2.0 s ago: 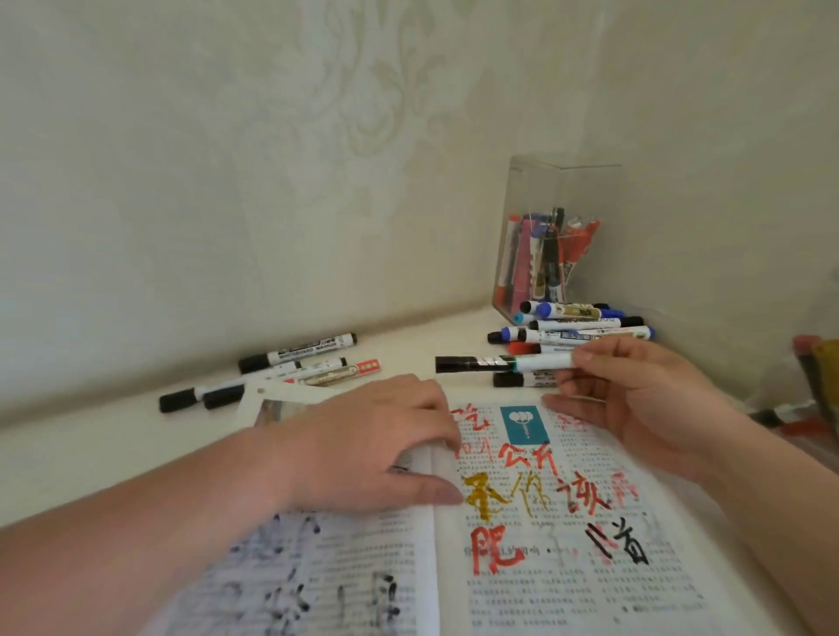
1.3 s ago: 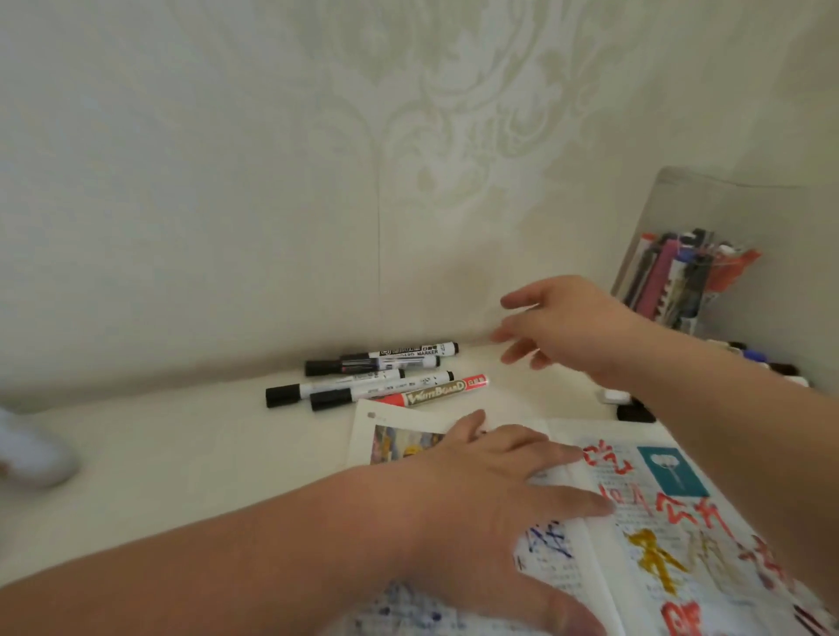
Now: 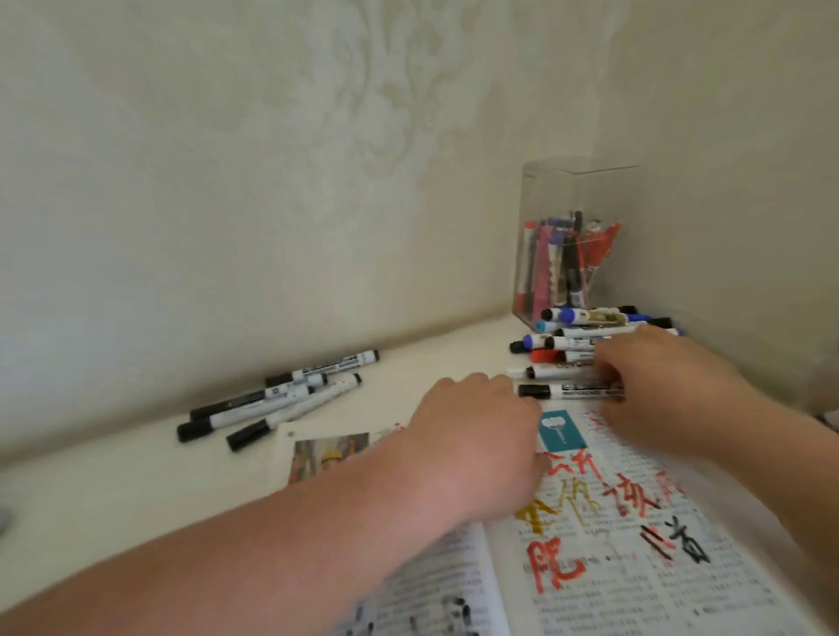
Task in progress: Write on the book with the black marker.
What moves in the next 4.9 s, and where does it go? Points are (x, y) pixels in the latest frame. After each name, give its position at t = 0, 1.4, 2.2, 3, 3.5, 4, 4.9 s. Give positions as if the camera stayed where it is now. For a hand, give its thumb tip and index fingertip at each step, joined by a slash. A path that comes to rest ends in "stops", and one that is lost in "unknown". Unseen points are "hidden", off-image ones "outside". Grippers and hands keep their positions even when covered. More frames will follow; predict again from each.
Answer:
red-capped marker: hidden (315, 379) (336, 397) (358, 388) (348, 400) stops
black board marker with bold lettering: (574, 391) (544, 399) (545, 401) (545, 401) (550, 373) (545, 350) (558, 347)
black marker cap: (534, 391) (486, 393) (487, 393) (487, 394) (492, 384) hidden hidden
left hand: (549, 444)/(524, 423) (302, 403)/(304, 371) (328, 389)/(324, 380) (357, 398)/(365, 375) (497, 382)/(490, 335) (540, 374)/(543, 374) (553, 371)/(551, 390)
right hand: (607, 392)/(610, 389) (564, 421)/(553, 408) (560, 417)/(553, 411) (560, 417)/(552, 411) (559, 370)/(558, 363) (557, 348)/(549, 349) (569, 321)/(557, 345)

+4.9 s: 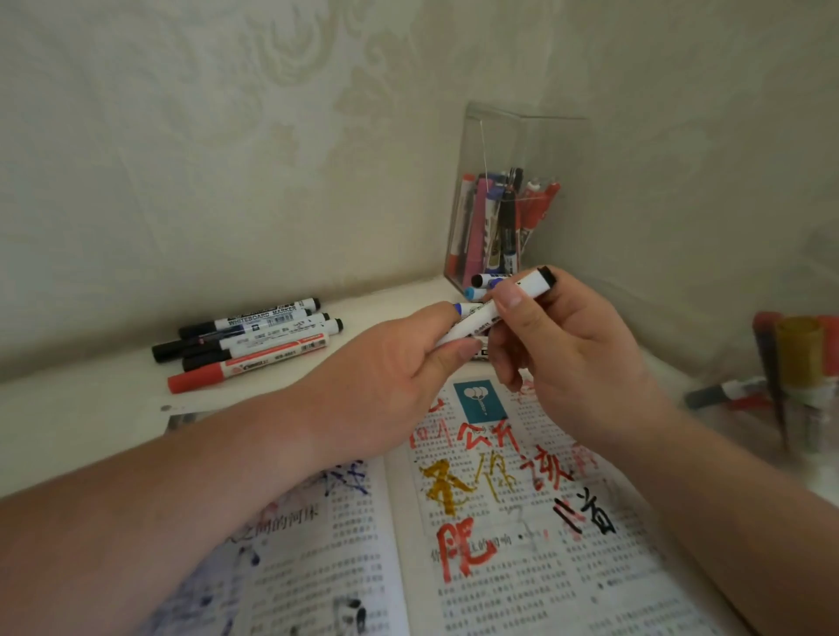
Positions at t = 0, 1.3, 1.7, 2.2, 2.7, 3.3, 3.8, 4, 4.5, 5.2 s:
black board marker with bold lettering: (488, 312) (735, 427) (713, 430) (720, 420) (724, 414) (728, 428) (713, 417) (821, 428) (544, 295) (494, 349)
left hand: (481, 337)/(478, 358) (497, 445)/(511, 416) (499, 450)/(511, 422) (494, 448)/(504, 415) (493, 445)/(502, 412) (494, 444)/(502, 411) (493, 445)/(502, 410) (494, 446)/(499, 411) (494, 443)/(486, 418) (500, 439)/(486, 426)
right hand: (503, 280)/(487, 307) (657, 453)/(669, 454) (630, 444)/(647, 453) (625, 445)/(660, 458) (638, 442)/(674, 456) (644, 457)/(677, 472) (644, 455)/(684, 464) (702, 437)/(749, 453) (484, 347)/(512, 350) (455, 400)/(470, 390)

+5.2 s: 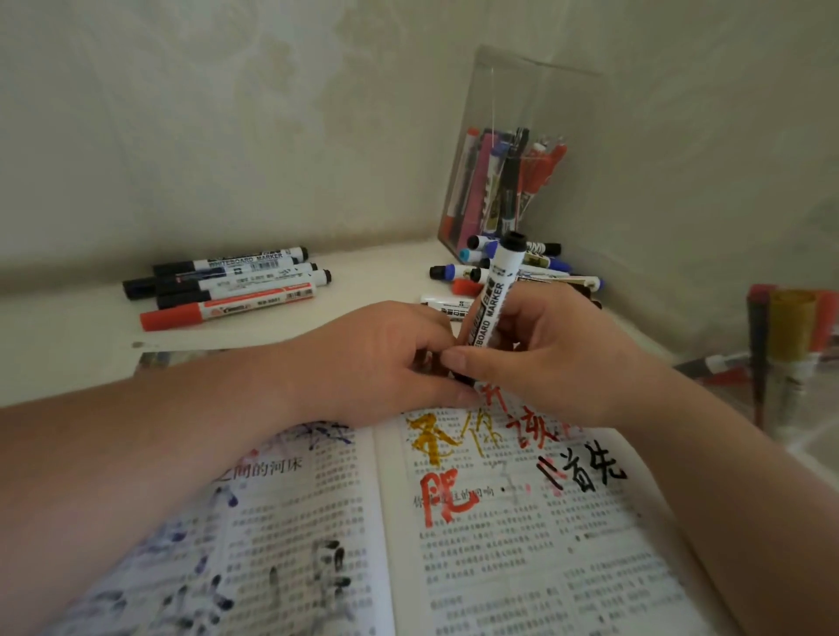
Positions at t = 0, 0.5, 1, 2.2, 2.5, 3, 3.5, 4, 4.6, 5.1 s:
black board marker with bold lettering: (490, 304) (487, 309) (518, 243) hidden hidden hidden hidden hidden hidden hidden
black marker with barcode label: (450, 309) (450, 309) (450, 309) (450, 309) (458, 307) (555, 241) (528, 282) (615, 265) (561, 579) (573, 554)
black marker cap: (463, 378) (463, 375) (506, 326) hidden hidden hidden hidden hidden hidden hidden
black marker cap: hidden hidden hidden hidden hidden (502, 315) (461, 314) (417, 313) (458, 490) (468, 504)
left hand: (489, 395)/(474, 384) (485, 394)/(486, 384) (526, 326)/(481, 350) (418, 318)/(430, 305) (387, 306)/(407, 261) (475, 299)/(467, 267) (478, 299)/(486, 304) (453, 310)/(468, 285) (445, 404)/(493, 404) (479, 513)/(519, 461)
right hand: (446, 353)/(462, 346) (460, 322)/(470, 329) (496, 253)/(541, 136) (511, 297)/(490, 291) (496, 315)/(460, 299) (500, 247)/(513, 252) (474, 279)/(478, 278) (574, 236)/(594, 249) (499, 586)/(507, 507) (509, 540)/(493, 518)

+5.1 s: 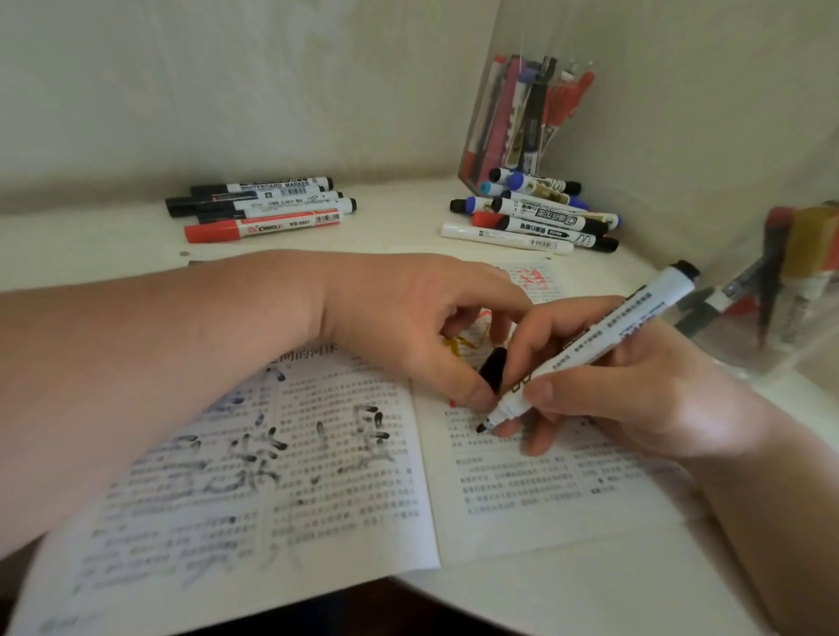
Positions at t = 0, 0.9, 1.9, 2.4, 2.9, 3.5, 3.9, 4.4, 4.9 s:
black marker with barcode label: (590, 345) (558, 326) (573, 317) (573, 321) (580, 320) (580, 332) (583, 336) (705, 219) (617, 171)
black marker cap: (492, 370) (482, 315) (482, 315) (482, 315) (483, 315) (482, 315) (482, 315) (482, 303) (468, 252)
left hand: (497, 394)/(535, 354) (492, 333)/(499, 311) (492, 333)/(500, 310) (492, 333)/(501, 308) (491, 334)/(501, 309) (494, 332)/(501, 306) (495, 332)/(502, 307) (479, 324)/(503, 291) (451, 286)/(485, 244)
right hand: (527, 399)/(511, 391) (476, 375)/(495, 375) (495, 380)/(521, 384) (498, 385)/(517, 388) (488, 380)/(507, 385) (496, 401)/(514, 399) (509, 408)/(527, 408) (607, 268)/(617, 269) (547, 217)/(556, 216)

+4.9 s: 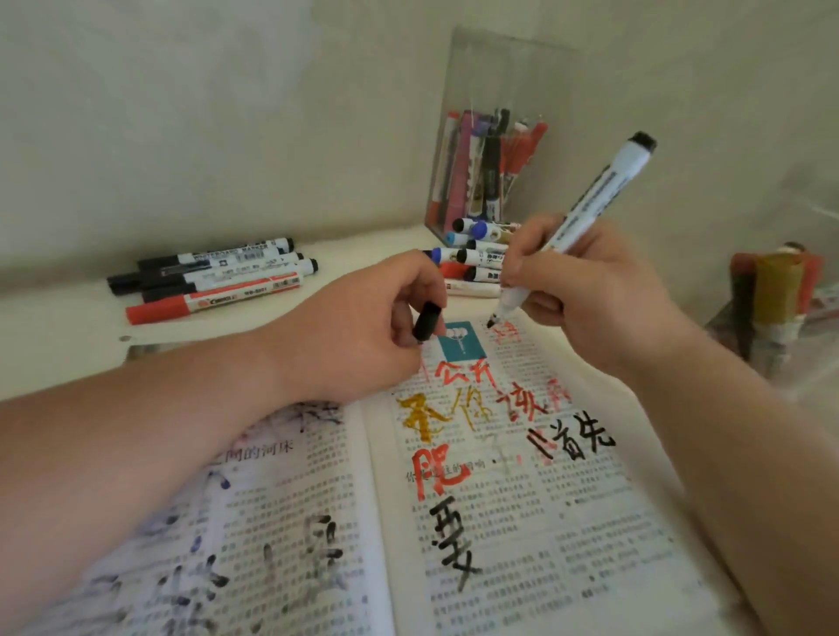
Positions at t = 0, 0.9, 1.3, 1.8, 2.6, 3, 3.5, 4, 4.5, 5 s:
black marker with barcode label: (574, 226) (487, 265) (454, 277) (481, 285) outside (737, 258) stops
black marker with cartoon print: (488, 260) (488, 260) (488, 260) (488, 260) (488, 260) (488, 260) (490, 257) (523, 235) (487, 263) (500, 262)
black marker cap: (426, 321) (437, 339) (447, 350) (461, 364) outside hidden hidden hidden hidden hidden
black marker cap: (564, 270) (564, 270) (564, 270) (564, 270) (564, 270) (564, 270) (542, 279) (515, 291) hidden hidden
left hand: (417, 350)/(447, 307) (463, 356)/(449, 323) (443, 360)/(429, 343) (492, 337)/(451, 352) (473, 324)/(452, 362) (462, 329)/(440, 366) (453, 325)/(444, 352) (467, 314)/(477, 266) (468, 289)/(468, 285) (483, 290)/(490, 287)
right hand: (507, 277)/(515, 277) (430, 308)/(432, 311) (411, 324)/(419, 326) (475, 243)/(502, 162) outside outside (510, 261)/(484, 238) (508, 210)/(525, 199) (508, 233)/(502, 253) (508, 229)/(505, 247)

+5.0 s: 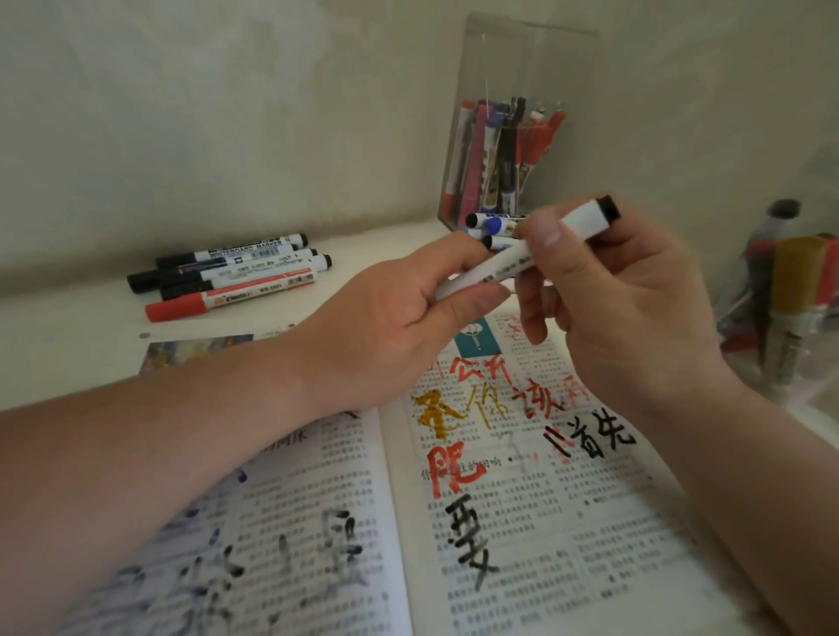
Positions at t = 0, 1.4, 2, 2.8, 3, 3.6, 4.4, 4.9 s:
black marker with cartoon print: (518, 257) (645, 431) (645, 461) (644, 436) (643, 432) (666, 195) (535, 269) (517, 284)
black marker cap: hidden (485, 387) (477, 383) hidden hidden (462, 344) (463, 364) (477, 358)
left hand: (501, 286)/(507, 283) (511, 408)/(522, 380) (502, 403)/(532, 368) (490, 362)/(520, 364) (498, 357)/(520, 356) (498, 375)/(515, 292) (525, 394)/(512, 290) (510, 387)/(474, 361)
right hand: (527, 224)/(524, 242) (532, 455)/(556, 463) (556, 517)/(566, 513) (568, 489)/(581, 489) (560, 478)/(576, 484) (565, 289)/(588, 282) (465, 309)/(483, 315) (462, 328)/(468, 336)

